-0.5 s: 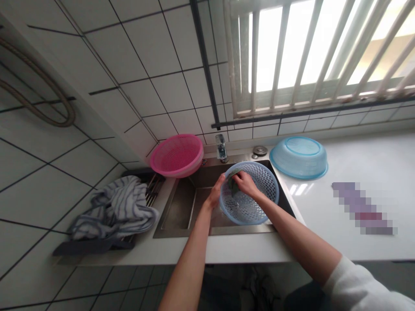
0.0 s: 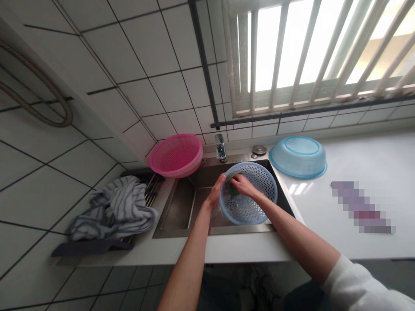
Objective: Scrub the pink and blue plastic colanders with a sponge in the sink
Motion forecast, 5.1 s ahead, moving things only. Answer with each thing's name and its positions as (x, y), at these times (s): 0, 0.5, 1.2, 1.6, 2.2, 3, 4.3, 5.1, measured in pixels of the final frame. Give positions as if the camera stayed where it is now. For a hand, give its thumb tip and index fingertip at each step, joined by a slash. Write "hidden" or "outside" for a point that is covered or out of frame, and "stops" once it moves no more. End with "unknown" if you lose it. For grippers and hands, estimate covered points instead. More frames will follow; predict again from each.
green scouring cloth: (232, 185) (227, 185) (235, 178) (234, 181) (228, 178) (232, 182) (223, 188) (224, 187)
right hand: (230, 182)/(229, 186) (228, 185)/(227, 189) (232, 174)/(230, 177) (232, 175)/(231, 178) (225, 185)/(224, 187) (229, 178)/(228, 181) (223, 190)/(223, 194) (223, 189)/(222, 192)

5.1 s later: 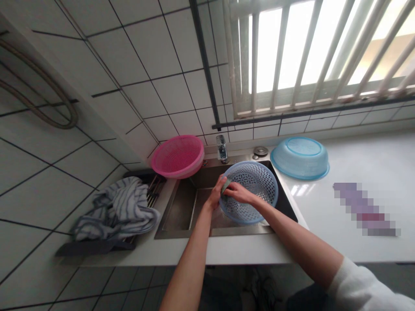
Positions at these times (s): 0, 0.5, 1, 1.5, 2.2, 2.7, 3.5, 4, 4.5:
green scouring cloth: (225, 187) (225, 188) (232, 185) (235, 181) (232, 184) (234, 181) (228, 185) (232, 182) (228, 182)
right hand: (225, 189)/(223, 193) (224, 189)/(224, 193) (230, 178)/(228, 182) (233, 175)/(230, 178) (230, 181)/(229, 185) (233, 176)/(231, 180) (227, 184)/(226, 187) (230, 179)/(228, 182) (226, 185)/(225, 189)

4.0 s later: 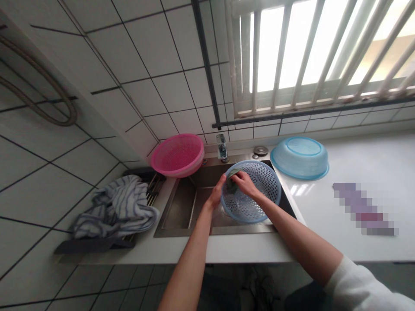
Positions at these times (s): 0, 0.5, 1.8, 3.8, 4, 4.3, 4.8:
green scouring cloth: (231, 181) (228, 181) (224, 189) (222, 193) (230, 180) (227, 188) (232, 184)
right hand: (230, 178)/(228, 181) (226, 185)/(224, 188) (225, 192)/(225, 196) (223, 195)/(223, 198) (228, 180)/(226, 183) (227, 185)/(226, 188) (230, 179)/(227, 182)

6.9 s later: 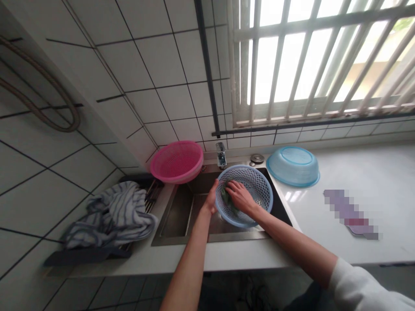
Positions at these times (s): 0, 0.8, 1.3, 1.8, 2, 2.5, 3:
blue plastic colander: (244, 196) (241, 193) (241, 194) (244, 199) (245, 201) (239, 194) (231, 206)
green scouring cloth: (226, 194) (230, 190) (234, 182) (232, 187) (232, 190) (238, 186) (233, 185)
left hand: (219, 179)/(229, 181) (217, 180)/(226, 181) (217, 180)/(226, 182) (222, 181)/(228, 183) (224, 182)/(230, 184) (218, 180)/(222, 180) (226, 186)/(223, 184)
right hand: (233, 194)/(225, 189) (236, 195)/(230, 185) (242, 186)/(235, 181) (239, 188)/(233, 187) (236, 192)/(231, 191) (244, 191)/(242, 192) (237, 187)/(234, 185)

